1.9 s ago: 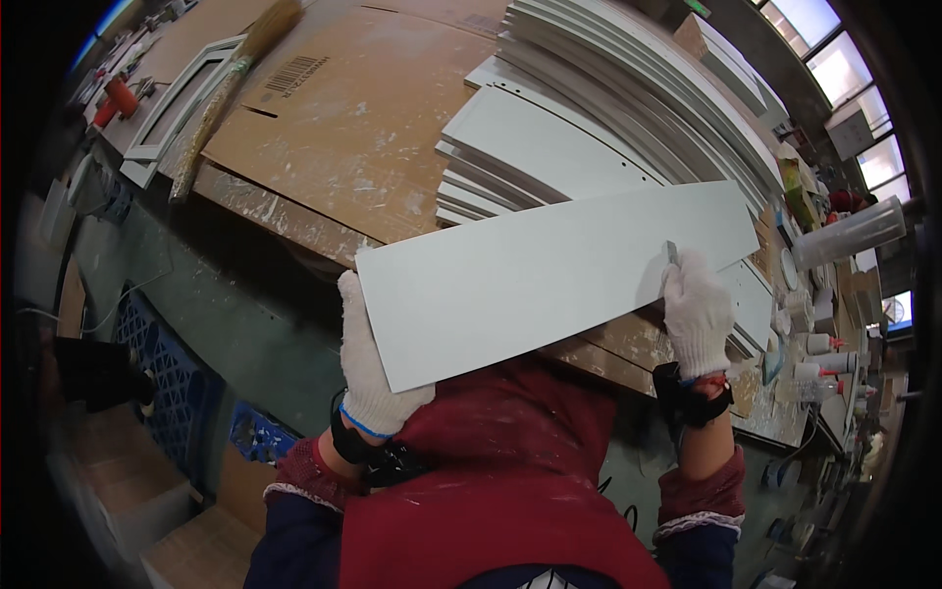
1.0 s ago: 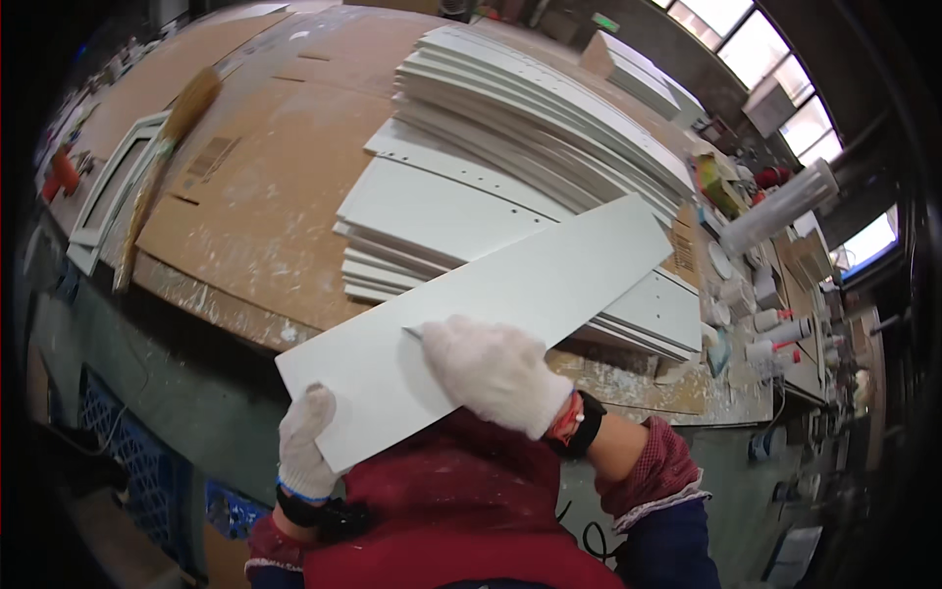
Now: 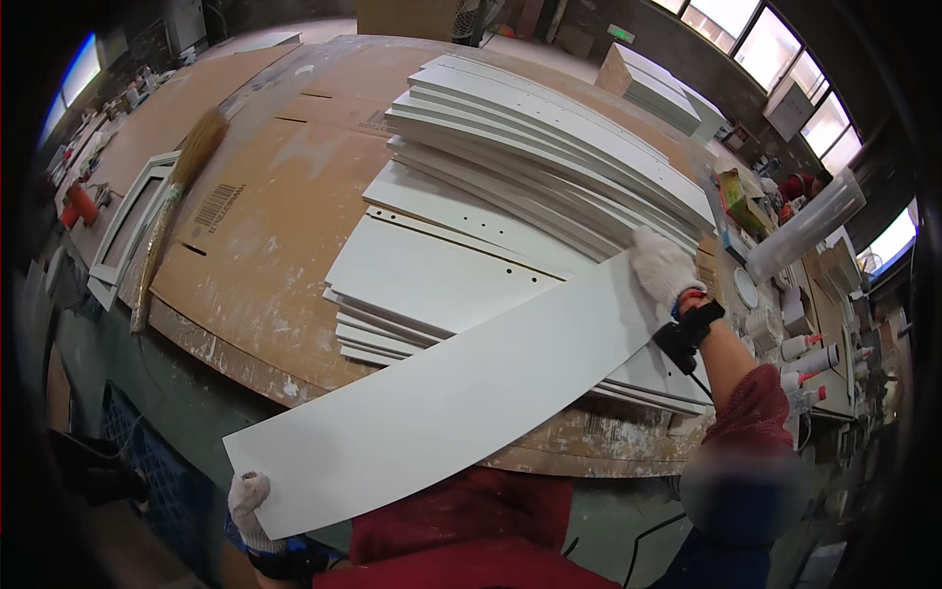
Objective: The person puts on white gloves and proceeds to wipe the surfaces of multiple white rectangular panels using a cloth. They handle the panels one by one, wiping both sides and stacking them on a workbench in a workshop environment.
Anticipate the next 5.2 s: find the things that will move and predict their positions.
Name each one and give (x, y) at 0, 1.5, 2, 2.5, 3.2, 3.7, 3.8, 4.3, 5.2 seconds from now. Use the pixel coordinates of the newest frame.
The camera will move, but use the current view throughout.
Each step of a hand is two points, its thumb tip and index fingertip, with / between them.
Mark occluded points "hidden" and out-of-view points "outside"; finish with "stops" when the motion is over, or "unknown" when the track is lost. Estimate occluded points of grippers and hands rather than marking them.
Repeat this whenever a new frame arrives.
white panel with drilled holes: (478, 390) (415, 406) (237, 291) (267, 272) (281, 264) (269, 274) (272, 272) (280, 255) (269, 251)
small metal scraper blade: hidden hidden (526, 288) (684, 337) hidden hidden hidden hidden hidden
left hand: (251, 482)/(260, 462) (259, 514)/(280, 485) (186, 444)/(190, 418) (200, 405)/(198, 407) (291, 253)/(264, 220) (177, 423)/(189, 436) (195, 395)/(209, 411) (257, 306)/(229, 269) (237, 364)/(199, 330)
right hand: (634, 255)/(638, 251) (651, 295)/(632, 270) (527, 294)/(519, 280) (680, 351)/(676, 350) (702, 376)/(698, 367) (688, 370)/(676, 367) (684, 366)/(671, 363) (684, 375)/(672, 376) (708, 380)/(702, 375)

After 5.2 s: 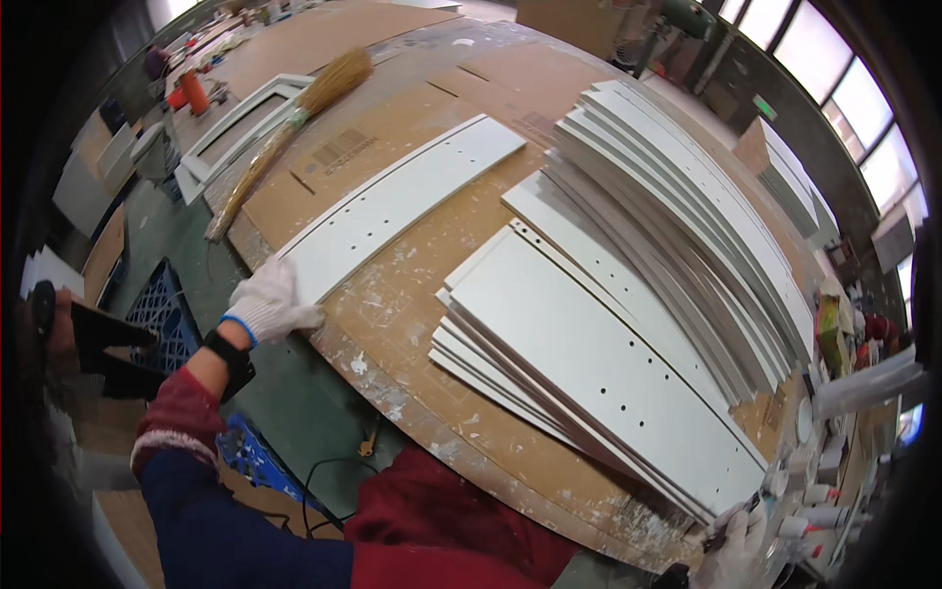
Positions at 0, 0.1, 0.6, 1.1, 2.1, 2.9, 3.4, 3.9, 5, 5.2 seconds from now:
white panel with drilled holes: (618, 368) (618, 368) (625, 385) (632, 396) (602, 383) (600, 470) (595, 485) (589, 485) (607, 481) (604, 473)
small metal scraper blade: hidden hidden (677, 413) (648, 418) hidden hidden (618, 415) (576, 408) (696, 430) (713, 432)
left hand: (316, 314)/(287, 264) (334, 321)/(310, 280) (483, 275)/(458, 273) (467, 308)/(460, 267) (435, 320)/(422, 284) (424, 502)/(453, 463) (444, 532)/(478, 488) (438, 544)/(469, 496) (411, 518)/(444, 485) (410, 492)/(444, 454)
right hand: (746, 508)/(743, 500) (747, 511)/(743, 508) (676, 435)/(679, 429) (644, 437)/(651, 429) (766, 469)/(770, 466) (781, 429)/(787, 427) (613, 438)/(620, 431) (578, 434)/(587, 415) (790, 429)/(795, 433) (713, 448)/(717, 445)

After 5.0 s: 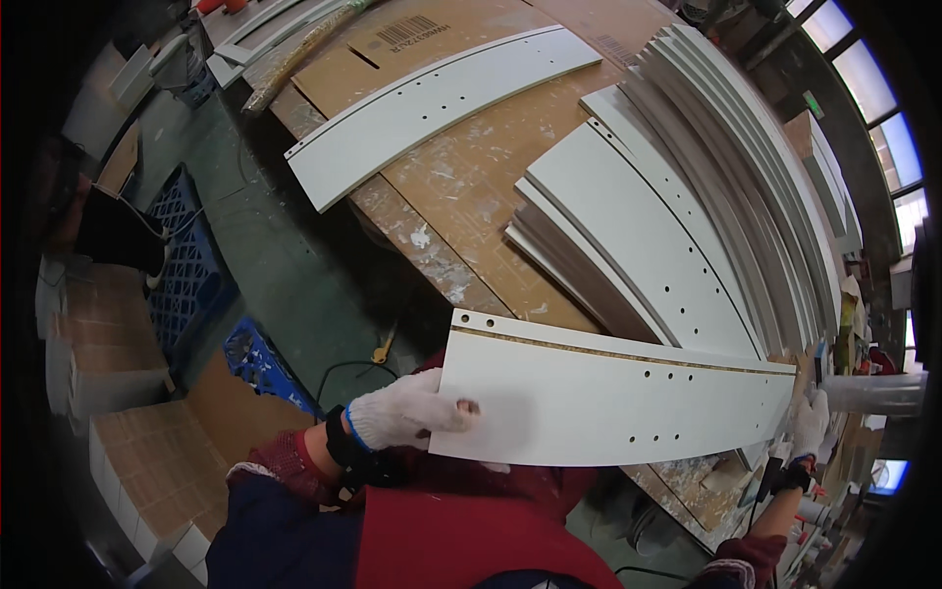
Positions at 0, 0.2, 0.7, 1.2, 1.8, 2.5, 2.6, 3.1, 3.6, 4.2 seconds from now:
white panel with drilled holes: (648, 403) (647, 399) (657, 394) (664, 396) (629, 347) (609, 370) (609, 369) (623, 369) (631, 383) (634, 388)
small metal scraper blade: (743, 362) (755, 369) (550, 448) (587, 448) (665, 441) hidden hidden hidden hidden (455, 437)
left hand: (465, 419)/(499, 383) (470, 386)/(502, 348) (456, 330)/(495, 308) (494, 351)/(504, 305) (392, 339)/(395, 312) (364, 330)/(385, 328) (367, 335)/(392, 330) (387, 346)/(413, 336) (410, 313)/(492, 315) (425, 295)/(508, 302)
right hand: (804, 399)/(807, 405) (754, 385)/(756, 384) (551, 475)/(554, 468) (587, 469)/(590, 466) (650, 460)/(660, 443) (781, 410)/(787, 405) (788, 413)/(792, 410) (792, 380)/(798, 377) (596, 361)/(595, 349) (443, 463)/(444, 457)

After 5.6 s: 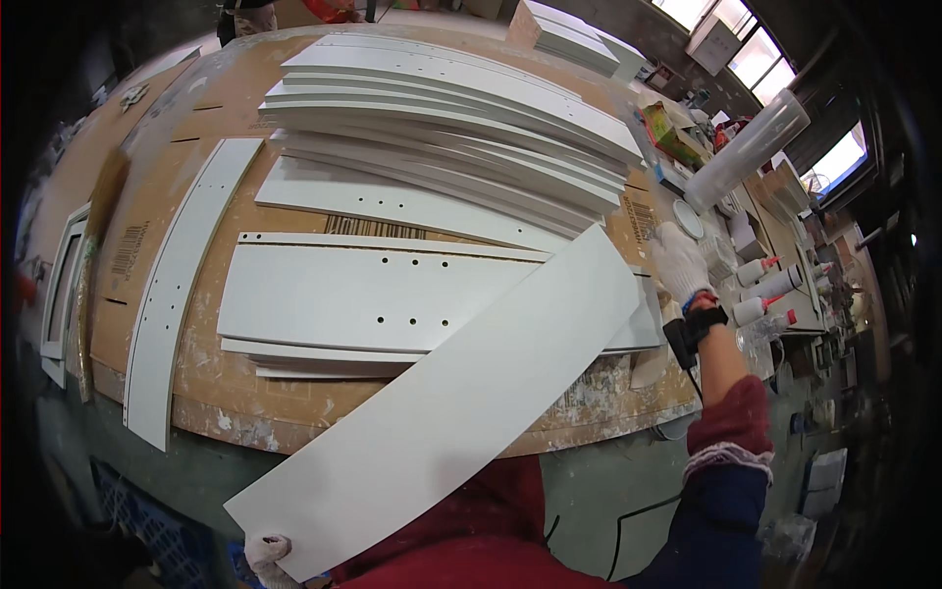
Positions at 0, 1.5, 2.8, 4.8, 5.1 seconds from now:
white panel with drilled holes: (471, 401) (482, 371) (489, 343) (265, 301) (156, 294)
small metal scraper blade: hidden (517, 354) (451, 465) (483, 314) (482, 357)
left hand: (269, 530)/(276, 509) (312, 490)/(333, 474) (323, 471)/(350, 443) (171, 526)/(166, 497) (140, 494)/(137, 478)
right hand: (647, 241)/(651, 237) (507, 410)/(501, 384) (465, 488)/(462, 471) (442, 330)/(437, 301) (443, 380)/(437, 356)

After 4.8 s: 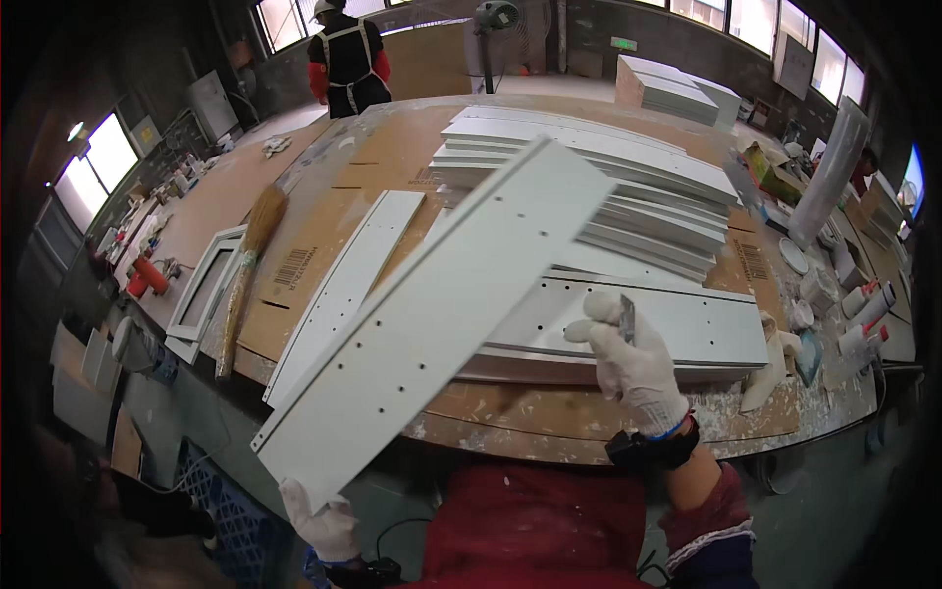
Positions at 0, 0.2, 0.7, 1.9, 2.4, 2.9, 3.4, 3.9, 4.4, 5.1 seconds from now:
white panel with drilled holes: (427, 324) (318, 303) (325, 294) (343, 291) stops
white panel with drilled holes: (567, 317) (567, 317) (567, 317) (580, 314) (584, 322) (591, 370) (577, 387) (586, 395) (570, 389) (595, 383)
small metal scraper blade: (627, 318) (624, 355) (657, 369) hidden hidden hidden (579, 393) (584, 361) (587, 330) hidden
left hand: (283, 479)/(289, 457) (257, 450)/(260, 438) (270, 408)/(272, 404) (448, 339)/(407, 316) (429, 354)/(409, 337) (403, 416)/(432, 405) (395, 418)/(415, 409) (392, 434)/(418, 411) (417, 423)/(459, 396) (497, 464)/(478, 420)
right hand: (597, 326)/(593, 311) (593, 369)/(589, 355) (627, 382)/(622, 369) (775, 340)/(770, 336) (771, 334)/(769, 338) (789, 324)/(791, 321) (603, 402)/(613, 395) (760, 283)/(768, 286) (590, 342)/(606, 341) (434, 438)/(442, 428)

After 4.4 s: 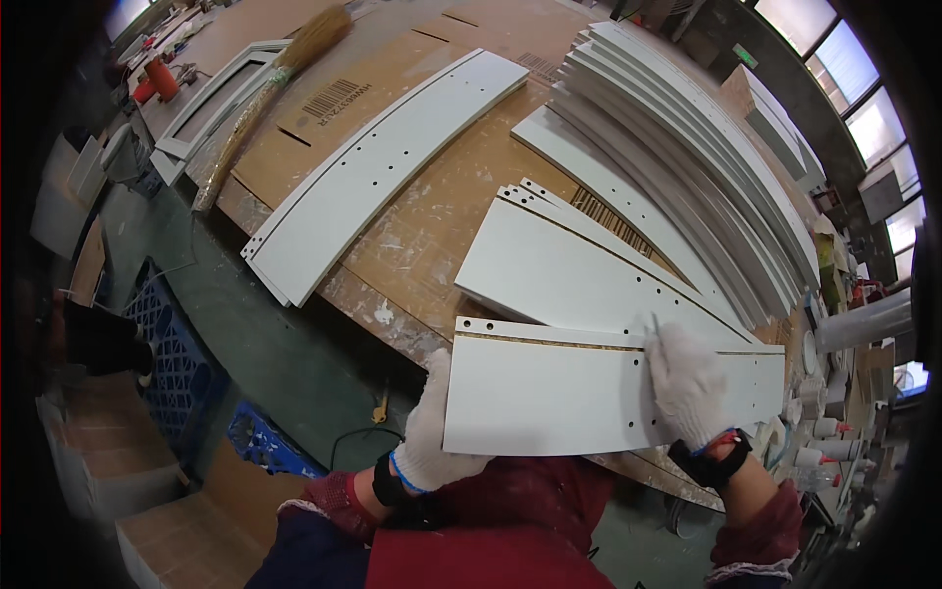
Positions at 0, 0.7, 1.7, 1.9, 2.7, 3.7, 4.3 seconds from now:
white panel with drilled holes: (626, 390) (649, 396) (655, 389) (649, 385) (643, 378) (579, 366) (583, 373)
small metal scraper blade: (655, 327) hidden (613, 422) (602, 422) hidden (692, 347) (754, 329)
left hand: (441, 364)/(495, 340) (510, 436)/(504, 375) (449, 389)/(477, 354) (465, 403)/(466, 378) (474, 361)/(496, 350) (350, 403)/(365, 386) (339, 410)/(354, 389)
right hand: (654, 342)/(665, 348) (453, 386)/(466, 377) (610, 447)/(619, 433) (606, 446)/(619, 440) (777, 404)/(773, 417) (696, 368)/(703, 369) (752, 352)/(754, 351)

